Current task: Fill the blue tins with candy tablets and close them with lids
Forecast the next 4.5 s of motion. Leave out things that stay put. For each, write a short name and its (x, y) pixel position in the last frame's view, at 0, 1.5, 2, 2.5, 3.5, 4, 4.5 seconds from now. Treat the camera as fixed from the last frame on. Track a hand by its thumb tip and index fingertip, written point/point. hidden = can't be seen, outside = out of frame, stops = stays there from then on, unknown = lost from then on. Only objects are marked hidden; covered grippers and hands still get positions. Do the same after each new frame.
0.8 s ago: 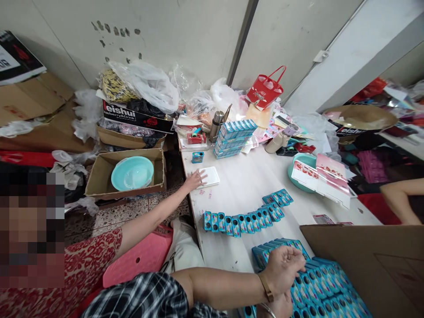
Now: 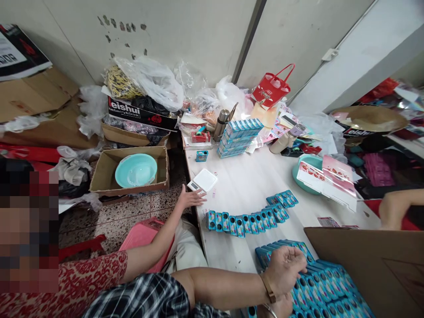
long row of blue tins: (250, 223) (250, 223) (264, 216) (261, 207) (247, 212) (252, 210) (254, 208)
left hand: (183, 185)/(200, 189) (257, 186)/(256, 186) unknown
right hand: (274, 236)/(276, 231) (276, 238)/(276, 236) (298, 224)/(298, 217) (302, 206)/(301, 202) (264, 236)/(266, 225) (265, 219)/(267, 216) (292, 198)/(288, 200)

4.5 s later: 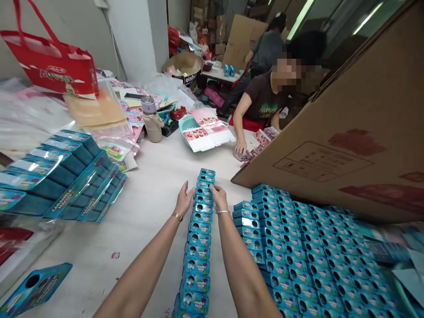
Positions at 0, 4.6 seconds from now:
long row of blue tins: (200, 231) (216, 252)
short row of blue tins: (248, 230) (233, 238)
left hand: (195, 188)/(188, 180) (249, 217)/(239, 196)
right hand: (211, 185)/(211, 186) (239, 263)/(243, 253)

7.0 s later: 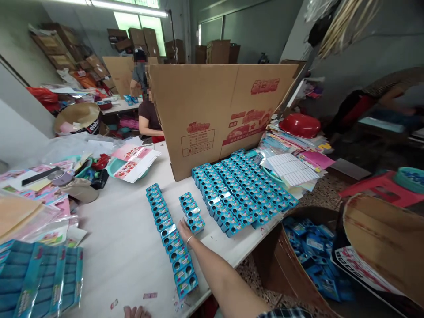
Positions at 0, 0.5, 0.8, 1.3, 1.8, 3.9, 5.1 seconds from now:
shiny sheet of sticker labels: (291, 168) (291, 168) (291, 168) (291, 168) (291, 168) (291, 168) (302, 162)
right hand: (178, 221)/(182, 218) (224, 235)/(220, 238) unknown

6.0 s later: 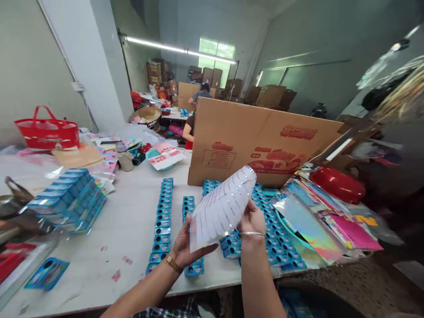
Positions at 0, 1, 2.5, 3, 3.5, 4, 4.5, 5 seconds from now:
shiny sheet of sticker labels: (221, 210) (169, 227) (196, 205) (204, 228) (214, 224) stops
small sticker label: hidden hidden hidden (185, 221) (149, 209) (151, 196) (163, 177) (164, 179)
left hand: (191, 214)/(212, 221) (178, 226)/(179, 235) unknown
right hand: (249, 195)/(243, 189) (184, 224)/(177, 213) (163, 217)/(157, 211) (190, 221)/(190, 230) (155, 199)/(158, 205) (155, 190)/(158, 196) (167, 176)/(167, 178) (169, 176)/(168, 178)

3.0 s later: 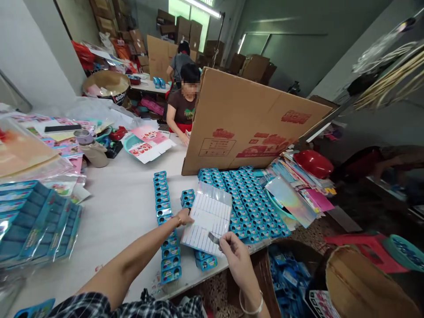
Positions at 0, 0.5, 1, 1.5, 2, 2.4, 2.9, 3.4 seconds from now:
shiny sheet of sticker labels: (208, 218) (216, 212) (216, 212) (216, 212) (216, 212) (216, 212) (207, 225) (204, 223)
small sticker label: (214, 238) (160, 230) (152, 206) (155, 173) (155, 175) (157, 175) hidden hidden
left hand: (201, 219)/(199, 211) (152, 215)/(167, 226) (146, 204)/(151, 209) (148, 173)/(151, 177) (149, 174)/(153, 178) (153, 177)/(154, 179) (133, 200)/(131, 202) unknown
right hand: (221, 239)/(221, 247) (168, 218)/(171, 223) (156, 198)/(160, 204) (160, 171)/(160, 174) (160, 171)/(161, 174) (161, 172)/(161, 170) (205, 181)/(209, 179) (226, 207)/(235, 208)

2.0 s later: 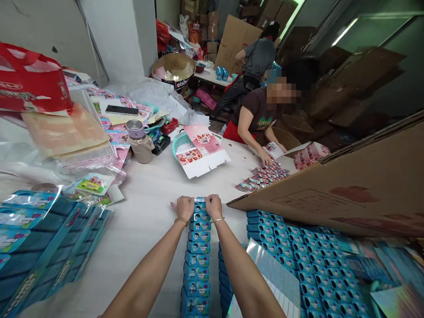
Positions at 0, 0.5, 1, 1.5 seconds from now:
shiny sheet of sticker labels: (273, 284) (273, 284) (249, 306) (240, 290)
left hand: (193, 198)/(195, 204) (195, 199)/(195, 201) (165, 241)/(162, 235) unknown
right hand: (208, 197)/(207, 201) (208, 199)/(208, 195) (278, 255)/(282, 248) outside

